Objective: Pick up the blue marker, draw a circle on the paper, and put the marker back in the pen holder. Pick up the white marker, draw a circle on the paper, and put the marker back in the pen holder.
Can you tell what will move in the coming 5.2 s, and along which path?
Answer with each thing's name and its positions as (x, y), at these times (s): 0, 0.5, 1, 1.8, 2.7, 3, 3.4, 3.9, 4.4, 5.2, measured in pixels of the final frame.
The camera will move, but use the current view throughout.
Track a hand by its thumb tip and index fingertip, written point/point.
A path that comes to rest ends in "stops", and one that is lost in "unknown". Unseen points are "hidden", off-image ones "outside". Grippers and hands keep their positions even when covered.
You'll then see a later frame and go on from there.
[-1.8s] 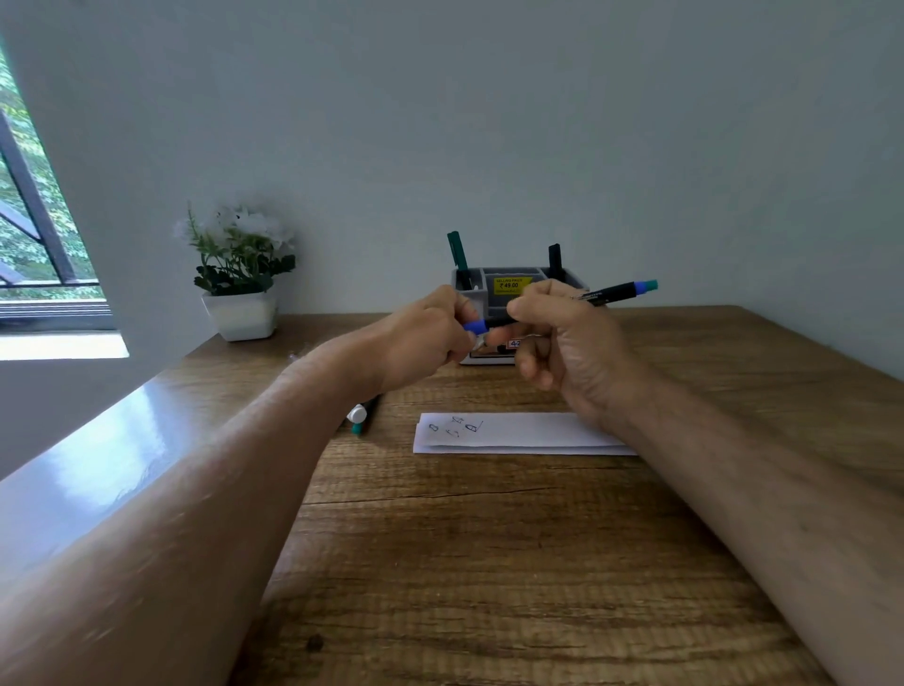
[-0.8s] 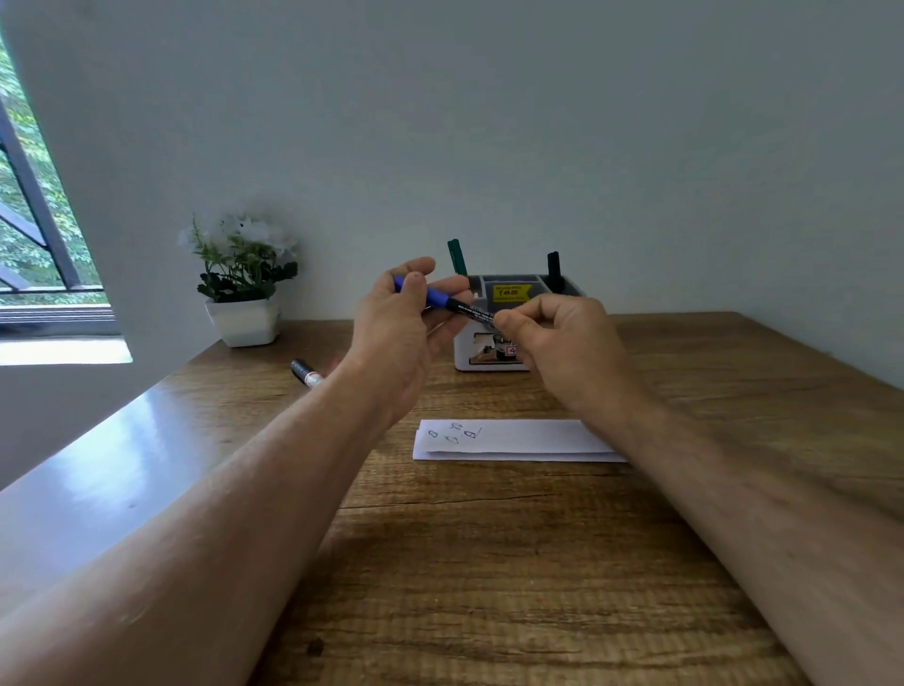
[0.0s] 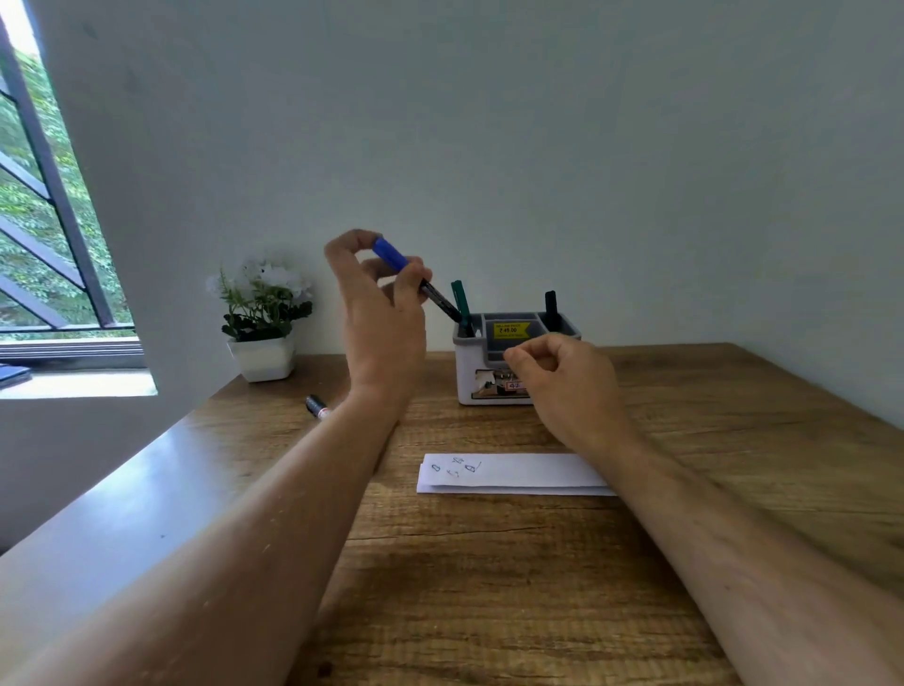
thin black marker with blue cap: (422, 283) (465, 298) (460, 314) stops
white marker: (323, 413) (323, 413) (323, 413) (323, 413) (352, 427) (421, 349) (475, 348) (495, 350) (489, 353) (497, 331)
black marker cap: (315, 405) (315, 405) (315, 405) hidden hidden (424, 288) (464, 288) (469, 310) (482, 330) (434, 302)
left hand: (409, 265)/(377, 241) (469, 281)/(444, 252) (465, 295)/(436, 275) (390, 382)/(343, 374) (380, 374)/(364, 364) (437, 321)/(424, 304) (469, 331)/(477, 314) (474, 311)/(469, 289) (475, 311)/(481, 313) (416, 296)/(434, 291)
right hand: (510, 346)/(509, 350) (489, 363)/(492, 366) (487, 364)/(492, 359) (490, 378)/(489, 379) (486, 382)/(484, 378) (486, 366)/(482, 363) (479, 350)/(475, 319) (495, 360)/(505, 335) (498, 336)/(490, 349) (499, 314)/(509, 369)

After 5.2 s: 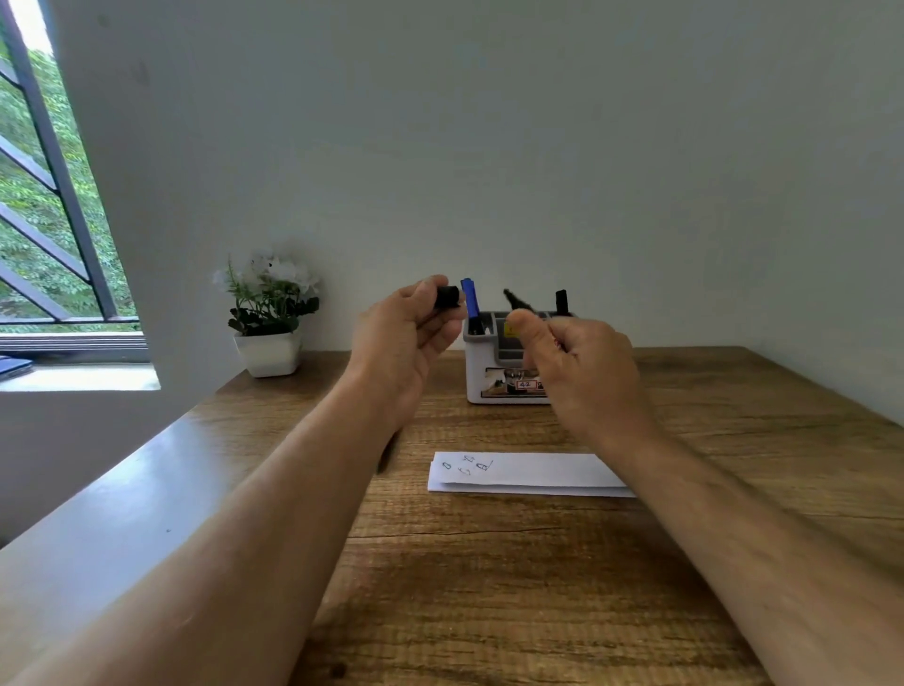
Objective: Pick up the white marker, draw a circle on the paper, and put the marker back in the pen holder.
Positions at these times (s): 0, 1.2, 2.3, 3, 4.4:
white marker: (534, 317) (551, 307) (574, 376) (538, 389) (537, 396)
left hand: (428, 291)/(447, 286) (508, 479)/(507, 453) (505, 465)/(505, 450) (484, 465)/(495, 445) (481, 466)/(491, 447)
right hand: (516, 310)/(523, 366) (546, 313)/(526, 308) (516, 389)/(515, 403) (491, 422)/(511, 429) (488, 436)/(517, 436)

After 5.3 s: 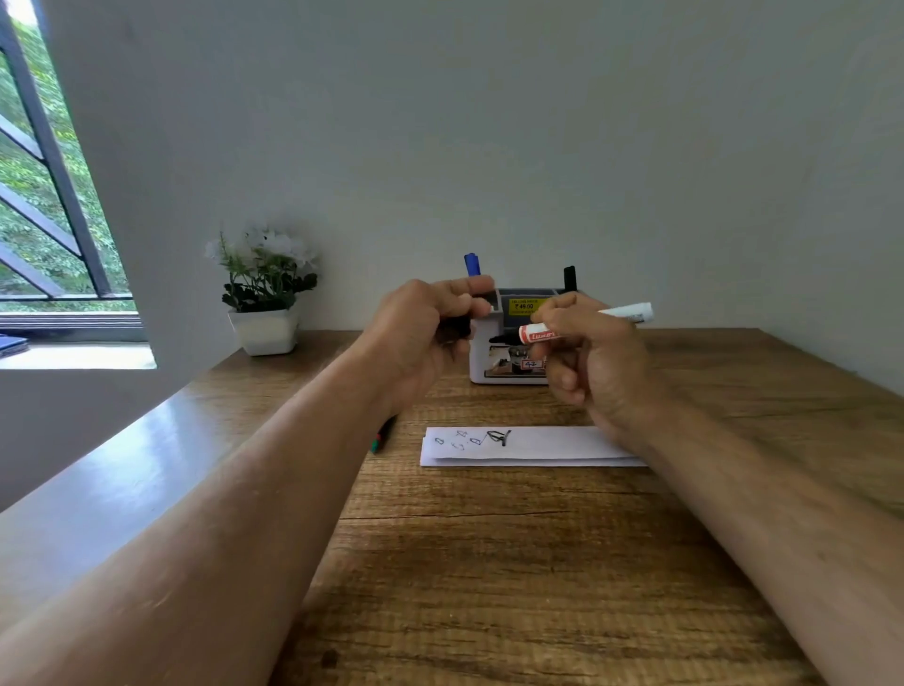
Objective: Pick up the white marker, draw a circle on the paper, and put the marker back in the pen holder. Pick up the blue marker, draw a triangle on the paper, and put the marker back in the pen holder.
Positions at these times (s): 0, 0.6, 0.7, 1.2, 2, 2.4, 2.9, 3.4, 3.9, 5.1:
white marker: (572, 325) (565, 307) (558, 307) (536, 306) (512, 327) (511, 317) (520, 205) (524, 259) (515, 270) (515, 270)
black marker cap: (453, 327) (471, 301) (476, 304) (476, 306) (471, 314) (463, 289) (487, 174) (513, 226) (513, 252) (513, 252)
left hand: (464, 310)/(490, 289) (461, 296)/(459, 296) (466, 299)/(466, 297) (461, 296)/(457, 297) (460, 299)/(459, 296) (478, 296)/(462, 270) (505, 189)/(488, 149) (527, 243)/(516, 209) (506, 244)/(489, 225) (415, 392)/(375, 367)
right hand: (542, 311)/(536, 319) (556, 293)/(542, 301) (552, 293)/(542, 301) (534, 304)/(540, 300) (507, 324)/(514, 334) (517, 318)/(513, 333) (529, 328)/(524, 329) (511, 341)/(508, 342) (506, 350)/(505, 349) (501, 364)/(500, 367)

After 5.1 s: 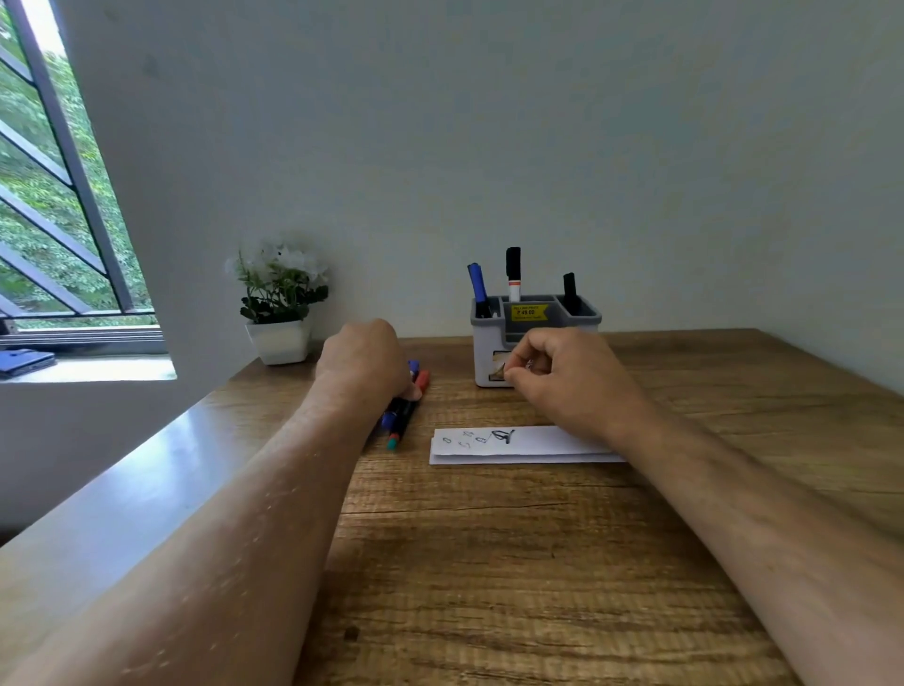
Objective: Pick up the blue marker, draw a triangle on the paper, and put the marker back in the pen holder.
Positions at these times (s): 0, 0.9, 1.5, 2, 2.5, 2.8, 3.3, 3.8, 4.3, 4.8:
thick blue permanent marker: (393, 410) (448, 308) (524, 295) (539, 310) (530, 320) (520, 310) (541, 275) (551, 291) (573, 356) (560, 371)
thick blue marker cap: (412, 369) (447, 256) (543, 251) (521, 292) (505, 305) (493, 295) (452, 272) (450, 312) hidden hidden
left hand: (424, 396)/(385, 373) (471, 303)/(453, 322) (537, 313)/(510, 316) (513, 273)/(509, 276) (501, 273)/(505, 297) (482, 266)/(492, 288) (438, 275)/(467, 267) (441, 292)/(479, 284) (498, 429)/(493, 417) (501, 446)/(508, 437)
right hand: (504, 368)/(503, 371) (508, 351)/(504, 345) (523, 286)/(512, 286) (532, 301)/(516, 301) (516, 314)/(506, 318) (507, 304)/(507, 330) (544, 281)/(519, 299) (538, 308)/(519, 300) (524, 388)/(521, 391) (521, 415)/(531, 412)

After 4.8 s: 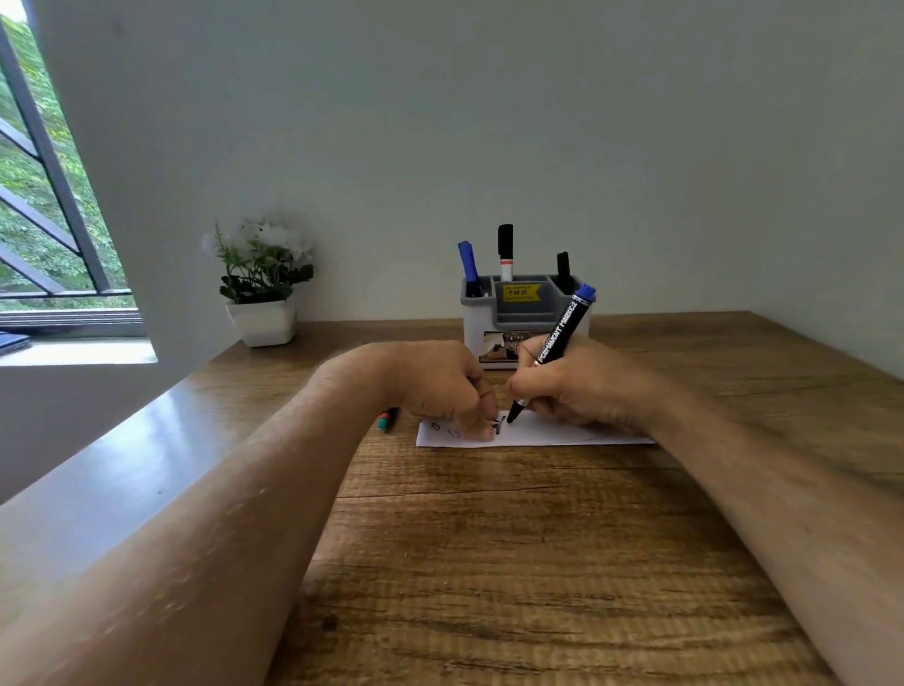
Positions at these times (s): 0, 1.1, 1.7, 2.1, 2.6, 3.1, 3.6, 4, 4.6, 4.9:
thick blue permanent marker: (552, 351) (558, 353) (570, 329) (574, 307) (554, 301) (548, 294) (514, 304) (511, 315) (497, 316) (497, 310)
thick blue marker cap: hidden hidden hidden (468, 320) (462, 309) (466, 302) (455, 300) (458, 307) (452, 291) (456, 270)
left hand: (491, 429)/(498, 420) (486, 428)/(496, 421) (485, 356)/(504, 371) (454, 313)/(487, 298) (445, 309)/(478, 297) (454, 295)/(473, 297) (449, 281)/(450, 292) (449, 293)/(448, 299) (479, 315)/(446, 277) (481, 295)/(446, 250)
right hand: (511, 397)/(522, 393) (516, 397)/(538, 391) (515, 357)/(534, 361) (523, 306)/(530, 310) (545, 288)/(521, 295) (536, 283)/(534, 287) (524, 305)/(518, 295) (515, 305)/(510, 312) (506, 312)/(503, 324) (534, 304)/(525, 323)

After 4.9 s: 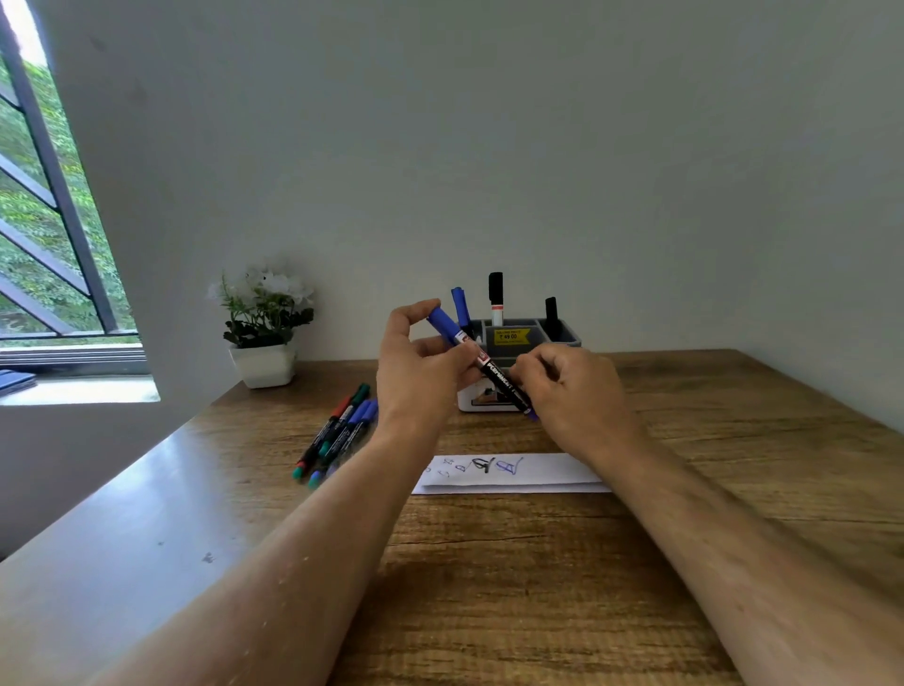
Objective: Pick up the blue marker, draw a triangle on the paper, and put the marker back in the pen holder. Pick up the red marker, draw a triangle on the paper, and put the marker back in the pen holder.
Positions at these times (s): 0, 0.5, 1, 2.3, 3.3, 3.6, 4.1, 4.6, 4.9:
thick blue permanent marker: (484, 362) (483, 267) (510, 269) (529, 313) stops
thick blue marker cap: (445, 325) (464, 227) (504, 228) (538, 289) stops
thin black marker with red cap: (384, 462) (384, 462) (384, 462) (384, 462) (395, 428) (397, 420) (440, 369) (464, 355) (489, 367)
left hand: (470, 345)/(437, 303) (480, 256)/(457, 200) (500, 255)/(505, 206) (456, 280)/(448, 262) (415, 405)/(401, 396) (418, 386)/(403, 382) (464, 329)/(443, 287) (470, 324)/(447, 293) (464, 326)/(453, 316)
right hand: (520, 353)/(513, 371) (516, 389)/(522, 421) (511, 391)/(522, 420) (506, 398)/(513, 425) (498, 403)/(508, 429) (497, 404)/(505, 430) (494, 384)/(488, 405) (476, 379)/(481, 383) (491, 369)/(482, 354)

